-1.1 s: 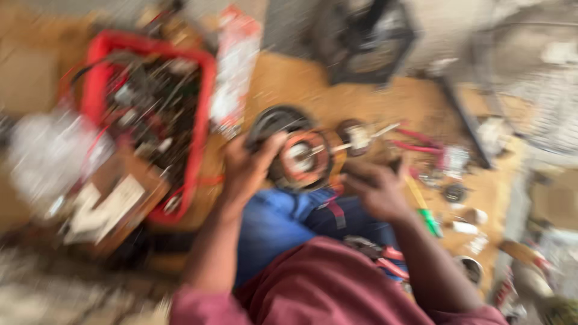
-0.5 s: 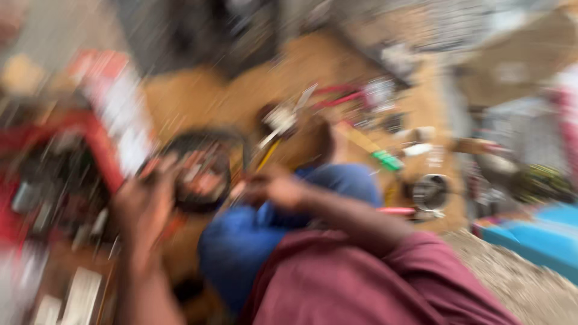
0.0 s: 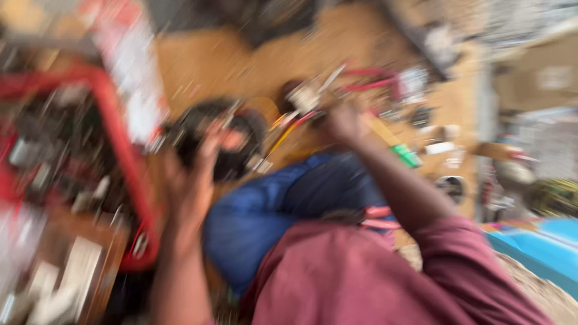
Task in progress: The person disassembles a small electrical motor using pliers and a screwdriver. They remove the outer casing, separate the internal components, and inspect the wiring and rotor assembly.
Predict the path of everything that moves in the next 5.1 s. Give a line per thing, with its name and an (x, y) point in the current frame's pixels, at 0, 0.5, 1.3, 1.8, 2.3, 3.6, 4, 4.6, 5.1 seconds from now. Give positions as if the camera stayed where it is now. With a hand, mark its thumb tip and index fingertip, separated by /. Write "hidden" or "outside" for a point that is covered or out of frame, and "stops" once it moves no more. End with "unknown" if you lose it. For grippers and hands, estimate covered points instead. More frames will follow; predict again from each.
black motor housing with copper windings: (221, 146) (209, 147) (234, 135) (237, 130) (242, 126) (236, 122) (237, 119) (242, 130) (237, 129)
yellow-handled screwdriver: (284, 136) (284, 136) (283, 169) (246, 183) (232, 187) (245, 137) (247, 149) (251, 117) (250, 126)
rotor with shaft and round end cap: hidden hidden hidden hidden hidden (227, 148) (229, 145) (227, 157) (219, 176)
left hand: (211, 144)/(208, 130) (244, 119)/(218, 93) (260, 161)/(194, 126) (268, 156)/(193, 126) (271, 150)/(194, 126) (269, 140)/(195, 122) (271, 139)/(195, 121) (267, 160)/(195, 128) (256, 182)/(187, 156)
right hand: (302, 120)/(309, 114) (298, 157)/(293, 146) (290, 167)/(288, 146) (251, 176)/(259, 156) (245, 177)/(243, 158) (239, 136)/(248, 127) (243, 144)/(252, 134) (252, 117)/(255, 104) (247, 131)/(251, 114)

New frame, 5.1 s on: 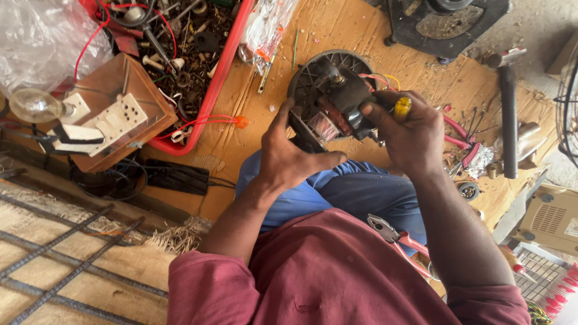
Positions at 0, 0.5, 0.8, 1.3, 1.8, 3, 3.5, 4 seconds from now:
yellow-handled screwdriver: (401, 108) (417, 108) (428, 102) (419, 113) (398, 123) (386, 142) hidden hidden
rotor with shaft and round end cap: (312, 130) (248, 153) (247, 149) (249, 149) (261, 143) (275, 173) (311, 185) (313, 180)
left hand: (341, 156)/(297, 95) (236, 166)/(239, 132) (199, 146)/(248, 130) (195, 144)/(259, 125) (211, 155)/(259, 123) (232, 169)/(289, 142) (312, 211)/(311, 153) (300, 190)/(310, 151)
right hand: (366, 110)/(374, 99) (382, 106)/(387, 97) (391, 101)/(395, 94) (381, 109)/(385, 105) (370, 117)/(371, 118) (393, 129)/(396, 129) (334, 204)/(323, 179) (337, 191)/(328, 174)

